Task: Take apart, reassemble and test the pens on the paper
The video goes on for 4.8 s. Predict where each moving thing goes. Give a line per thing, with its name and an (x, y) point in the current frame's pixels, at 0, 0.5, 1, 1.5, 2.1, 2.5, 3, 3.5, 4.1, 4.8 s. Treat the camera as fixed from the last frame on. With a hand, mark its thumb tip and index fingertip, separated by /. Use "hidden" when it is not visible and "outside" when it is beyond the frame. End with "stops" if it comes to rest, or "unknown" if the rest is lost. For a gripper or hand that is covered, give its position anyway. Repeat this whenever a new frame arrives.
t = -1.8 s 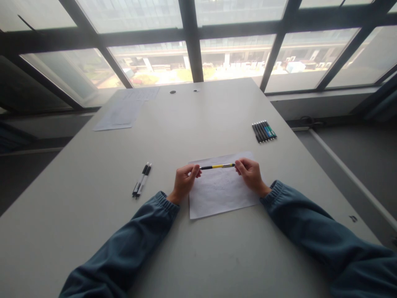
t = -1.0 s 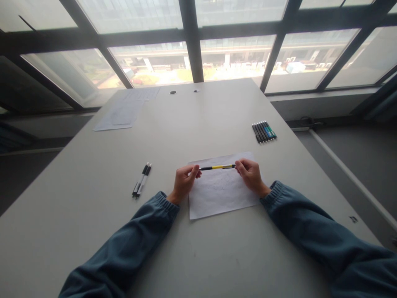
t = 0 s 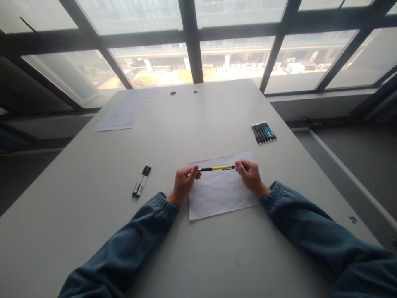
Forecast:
left hand: (198, 167)/(200, 178) (198, 167)/(200, 178) (199, 168)/(200, 178) (203, 171)/(203, 173) (203, 174)/(201, 181) (200, 173)/(196, 184) (206, 174)/(202, 164) (203, 172)/(203, 170) (203, 174)/(202, 178) (197, 171)/(201, 179)
right hand: (236, 162)/(237, 172) (236, 162)/(238, 173) (237, 160)/(238, 173) (230, 165)/(231, 171) (230, 166)/(231, 172) (228, 170)/(228, 171) (233, 164)/(232, 167) stops

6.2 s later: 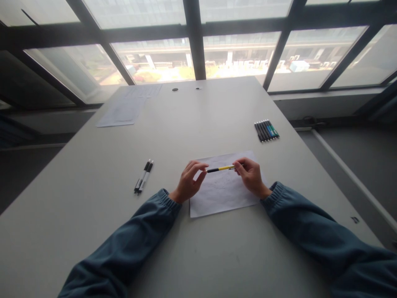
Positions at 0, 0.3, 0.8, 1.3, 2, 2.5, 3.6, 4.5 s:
yellow and black pen barrel: (223, 169) (222, 170) (222, 170) (226, 167) (237, 160) (237, 154) (231, 162) (230, 162)
thin pen ink refill: hidden hidden hidden hidden (214, 163) (213, 165) (219, 175) (227, 164)
small pen tip cone: (205, 171) (205, 173) (204, 175) (208, 169) (202, 164) (203, 165) (210, 174) (207, 168)
left hand: (205, 173)/(208, 168) (205, 172)/(209, 168) (203, 171)/(208, 167) (208, 172)/(208, 168) (202, 166)/(203, 165) (203, 167)/(204, 166) (211, 175)/(212, 176) (207, 170)/(208, 168)
right hand: (235, 163)/(234, 166) (234, 164)/(234, 167) (233, 165)/(233, 168) (238, 161)/(237, 165) (249, 153)/(248, 158) (248, 151)/(246, 155) (239, 158)/(239, 161) (235, 163)/(232, 166)

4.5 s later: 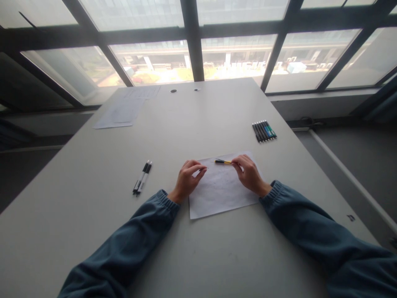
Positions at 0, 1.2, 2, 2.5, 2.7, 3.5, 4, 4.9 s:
thin pen ink refill: (225, 165) (224, 169) (224, 169) (224, 170) (224, 171) (218, 169) stops
small pen tip cone: (205, 169) (206, 171) (208, 175) (208, 175) (208, 176) (205, 178) stops
left hand: (206, 170)/(207, 169) (207, 171)/(209, 169) (208, 176)/(209, 176) (208, 176)/(209, 177) (209, 175)/(209, 177) (205, 171)/(205, 172) (207, 172)/(207, 172) (207, 173)/(207, 170)
right hand: (234, 164)/(231, 166) (233, 165)/(231, 167) (230, 168)/(229, 170) (229, 171)/(230, 174) (229, 171)/(230, 174) (229, 168)/(229, 173) (227, 172)/(226, 175) (228, 173)/(223, 171)

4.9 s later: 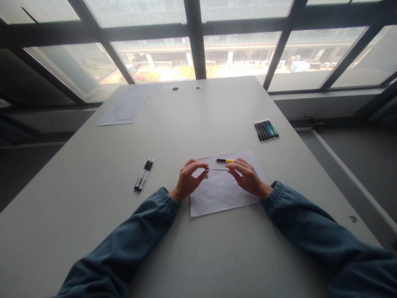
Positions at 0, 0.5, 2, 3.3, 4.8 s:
right hand: (230, 172)/(224, 170) (229, 171)/(225, 172) (231, 167)/(229, 169) (227, 171)/(226, 174) (234, 163)/(230, 158)

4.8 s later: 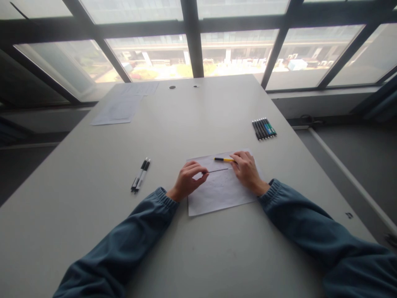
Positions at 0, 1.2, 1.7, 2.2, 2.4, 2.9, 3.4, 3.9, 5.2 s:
yellow and black pen barrel: (228, 160) (235, 155) (228, 162) (222, 167) (222, 168) (222, 168) (224, 166) (222, 168) (222, 171)
thin pen ink refill: (217, 171) (209, 160) (210, 164) hidden hidden hidden hidden hidden hidden
small pen tip cone: (207, 172) (200, 165) (203, 165) (205, 168) stops
left hand: (208, 174)/(207, 174) (200, 166)/(200, 167) (202, 168)/(203, 167) (206, 171)/(206, 169) stops
right hand: (232, 162)/(228, 157) (237, 157)/(236, 157) (231, 162)/(229, 163) (226, 167)/(226, 169) (226, 168)/(225, 169) (226, 169)/(225, 170) (227, 167)/(226, 168) (226, 169)/(225, 171) (225, 171)/(224, 173)

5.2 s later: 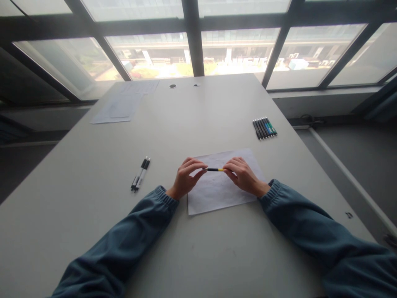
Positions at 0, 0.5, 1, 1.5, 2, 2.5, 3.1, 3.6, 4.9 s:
left hand: (206, 171)/(207, 168) (197, 165)/(196, 172) (205, 169)/(199, 177) (206, 171)/(205, 169) (210, 175)/(204, 162) (205, 169)/(201, 177) (207, 171)/(206, 167) (204, 168)/(202, 178) (207, 173)/(208, 171)
right hand: (225, 171)/(223, 172) (225, 170)/(224, 171) (224, 171)/(223, 172) (224, 170)/(224, 172) (224, 170)/(224, 171) (224, 172)/(223, 173) (224, 171)/(224, 172) (224, 172)/(224, 173) (231, 160)/(229, 160)

